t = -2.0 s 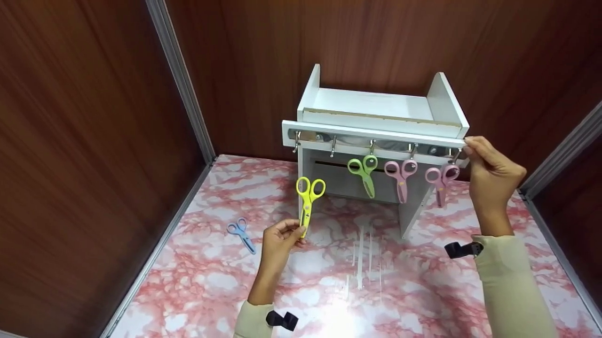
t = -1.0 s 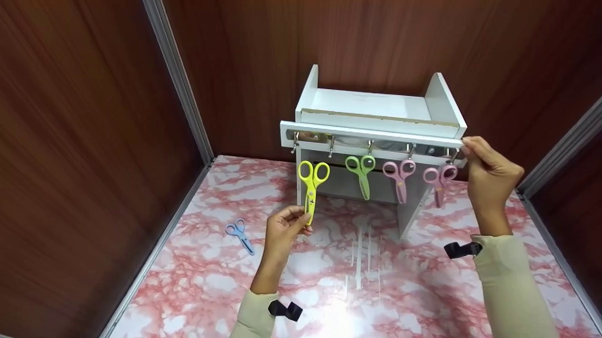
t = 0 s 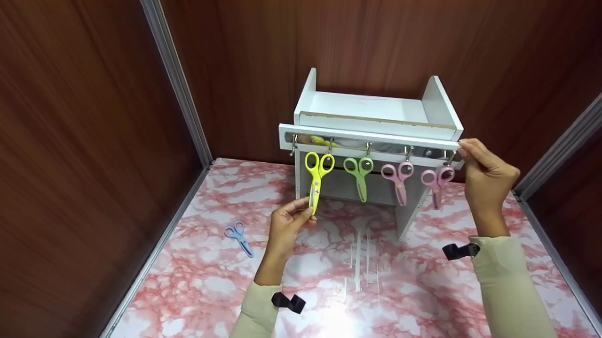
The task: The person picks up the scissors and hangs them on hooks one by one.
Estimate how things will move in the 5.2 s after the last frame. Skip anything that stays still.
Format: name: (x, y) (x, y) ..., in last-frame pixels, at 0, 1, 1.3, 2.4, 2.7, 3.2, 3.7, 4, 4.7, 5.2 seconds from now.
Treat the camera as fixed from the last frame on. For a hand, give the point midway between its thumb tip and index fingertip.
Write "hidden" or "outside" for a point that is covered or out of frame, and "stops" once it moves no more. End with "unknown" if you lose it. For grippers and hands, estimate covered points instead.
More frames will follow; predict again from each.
left hand: (317, 201) (322, 200) (326, 202) (317, 218) (309, 224) (298, 231) (292, 240) (287, 241) (266, 237) (256, 240)

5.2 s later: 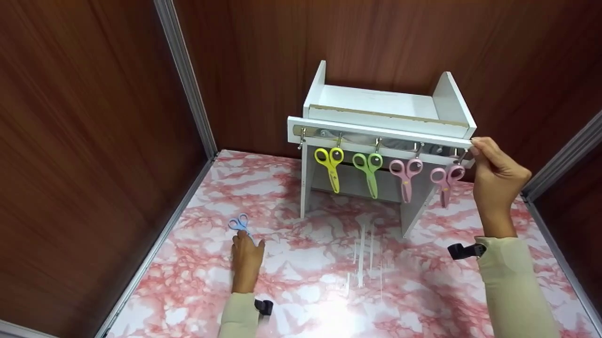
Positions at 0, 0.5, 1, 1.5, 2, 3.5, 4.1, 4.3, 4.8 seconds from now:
light blue scissors: (244, 229) (244, 230) (243, 230) (244, 229) (251, 229) (269, 233) (268, 233) (268, 233) (271, 226)
left hand: (260, 233) (257, 233) (255, 233) (254, 234) (255, 237) (260, 246) (258, 246) (259, 246) (265, 240)

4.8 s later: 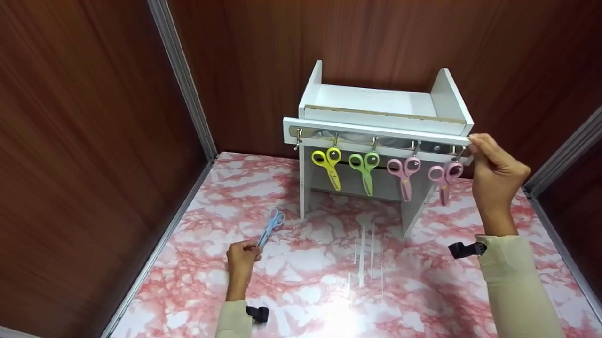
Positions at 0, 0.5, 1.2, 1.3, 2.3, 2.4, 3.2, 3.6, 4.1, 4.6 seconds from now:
light blue scissors: (270, 227) (267, 216) (267, 213) (268, 212) (267, 204) (269, 203) (269, 196) (272, 192) (274, 185) (277, 178)
left hand: (265, 242) (265, 235) (267, 232) (268, 231) (268, 225) (269, 224) (271, 218) (274, 215) (278, 209) (283, 201)

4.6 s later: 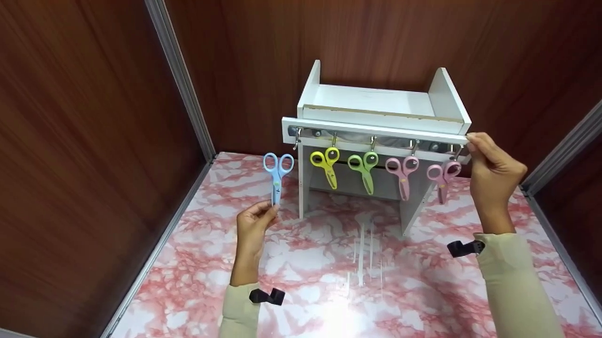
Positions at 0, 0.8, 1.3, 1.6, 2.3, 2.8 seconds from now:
light blue scissors: (277, 177) (283, 165) (286, 166) (287, 166) (293, 165) (296, 162)
left hand: (282, 201) (289, 191) (292, 190) (295, 190) (300, 189) (300, 186)

